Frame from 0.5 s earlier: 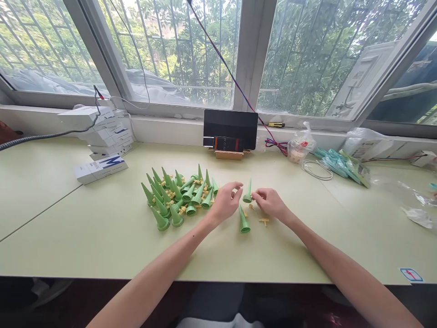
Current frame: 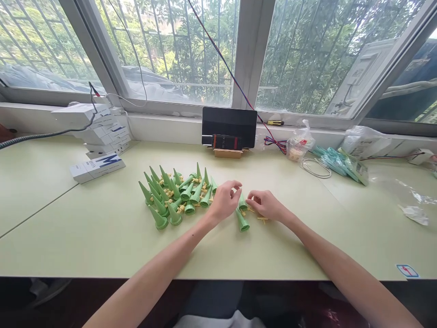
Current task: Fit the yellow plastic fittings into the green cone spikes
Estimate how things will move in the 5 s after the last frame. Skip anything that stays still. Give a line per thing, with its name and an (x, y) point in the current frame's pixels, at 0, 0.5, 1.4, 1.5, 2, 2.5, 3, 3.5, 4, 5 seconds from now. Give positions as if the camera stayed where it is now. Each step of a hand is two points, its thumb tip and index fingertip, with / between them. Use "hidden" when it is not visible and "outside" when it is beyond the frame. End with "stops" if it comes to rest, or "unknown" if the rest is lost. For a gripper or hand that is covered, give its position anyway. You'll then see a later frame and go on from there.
yellow plastic fitting: (251, 210) (251, 210) (253, 203) (254, 194) (252, 193) (251, 191) (250, 190) (251, 189) (259, 182) (256, 183)
left hand: (242, 189)/(244, 188) (241, 189)/(245, 187) (242, 190)/(246, 189) (242, 190)/(246, 189) (248, 196)/(249, 197) (249, 195)/(251, 198) (246, 193)/(250, 197) (247, 192)/(249, 196) (246, 196)/(243, 198) (250, 204)/(248, 202)
right hand: (247, 201)/(250, 206) (250, 206)/(256, 208) (254, 205)/(256, 207) (254, 196)/(257, 199) (253, 189)/(254, 193) (252, 188)/(253, 191) (253, 187)/(250, 188) (254, 187)/(252, 192) (261, 179)/(261, 184) (259, 181)/(258, 185)

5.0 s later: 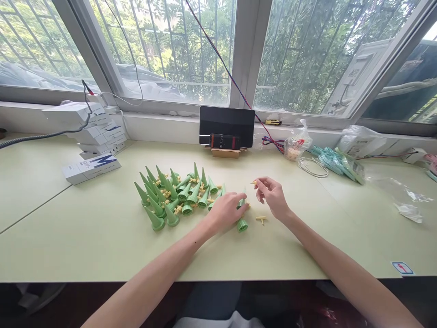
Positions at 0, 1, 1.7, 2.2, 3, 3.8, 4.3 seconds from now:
green cone spike: (242, 200) (239, 184) (238, 182) (237, 184) (238, 185) (231, 174) (212, 176)
yellow plastic fitting: (254, 183) (251, 187) (251, 186) (250, 187) (249, 187) (247, 183) (233, 186)
left hand: (248, 204)/(246, 202) (244, 191)/(247, 189) (244, 192)/(247, 186) (245, 193)/(248, 186) (246, 193)/(249, 186) (245, 191)/(249, 180) (229, 195)/(226, 177)
right hand: (256, 181)/(256, 185) (255, 184)/(254, 188) (257, 184)/(254, 187) (256, 186)/(254, 188) (254, 188)/(252, 189) (251, 184)/(247, 184) (237, 189)/(233, 189)

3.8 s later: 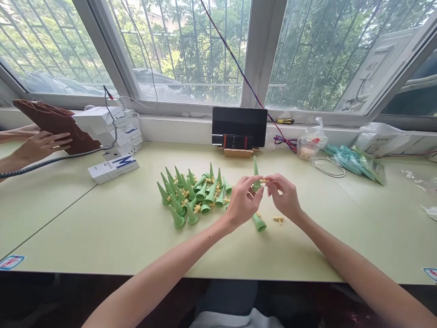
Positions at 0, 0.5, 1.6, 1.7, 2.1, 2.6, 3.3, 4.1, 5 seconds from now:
green cone spike: (256, 172) (243, 177) (246, 179) stops
yellow plastic fitting: (264, 181) (250, 184) stops
left hand: (263, 189)/(266, 179) (247, 193)/(243, 175) (250, 191)/(248, 179) stops
right hand: (268, 183)/(264, 182) (253, 188)/(249, 187) (256, 187)/(254, 186) (255, 187)/(253, 187) (256, 185)/(255, 192) (254, 187)/(252, 186) (254, 188)/(253, 183) (255, 187)/(254, 185) (255, 187)/(253, 189)

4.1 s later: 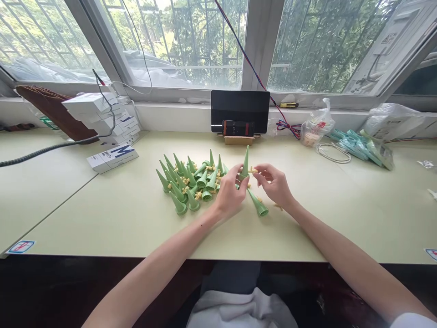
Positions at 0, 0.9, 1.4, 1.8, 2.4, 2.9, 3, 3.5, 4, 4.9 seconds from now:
left hand: (250, 178)/(249, 167) (250, 179)/(248, 168) (248, 178)/(247, 168) (248, 179)/(248, 168) (248, 178)/(248, 168) (250, 180)/(250, 169) (251, 180)/(250, 168) (250, 178)/(247, 168) (250, 180)/(247, 169) (250, 177)/(249, 178)
right hand: (255, 174)/(254, 172) (255, 173)/(254, 176) (254, 174)/(252, 171) (255, 173)/(254, 180) (253, 176)/(253, 174) (255, 173)/(256, 181) (256, 172)/(257, 183) (254, 174)/(254, 175) (254, 175)/(256, 179) (251, 179)/(251, 179)

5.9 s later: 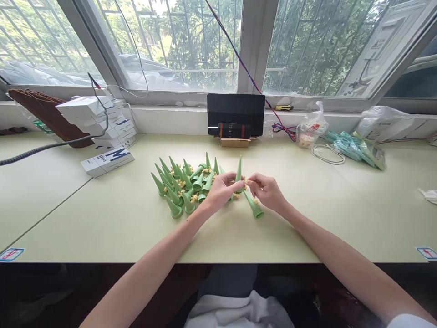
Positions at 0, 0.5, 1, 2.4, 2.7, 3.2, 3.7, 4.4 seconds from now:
green cone spike: (239, 173) (239, 173) (239, 173) (231, 189) (223, 182) (223, 182) (223, 182) hidden
green cone spike: (255, 207) (255, 207) (255, 207) (255, 207) (255, 207) (256, 211) (254, 211) (241, 174)
yellow plastic fitting: hidden hidden hidden (276, 207) (276, 207) (274, 206) (270, 203) (250, 178)
left hand: (247, 182)/(247, 181) (248, 182)/(248, 182) (247, 182)/(247, 181) (231, 176)/(227, 176) (252, 192)/(251, 193) (264, 221)/(257, 215) (260, 216)/(255, 217) (249, 184)/(248, 179)
right hand: (248, 181)/(249, 188) (248, 181)/(251, 189) (248, 180)/(251, 189) (268, 192)/(269, 196) (272, 199)/(271, 200) (277, 206)/(279, 208) (272, 202)/(275, 206) (251, 174)/(253, 181)

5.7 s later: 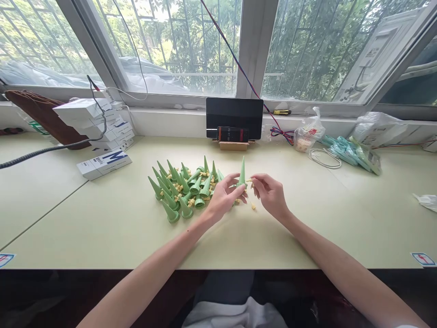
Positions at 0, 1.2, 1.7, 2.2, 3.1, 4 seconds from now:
right hand: (254, 180)/(251, 182) (253, 183)/(249, 184) (253, 181)/(253, 189) (252, 181)/(252, 189) (252, 179)/(252, 191) (252, 182)/(254, 192)

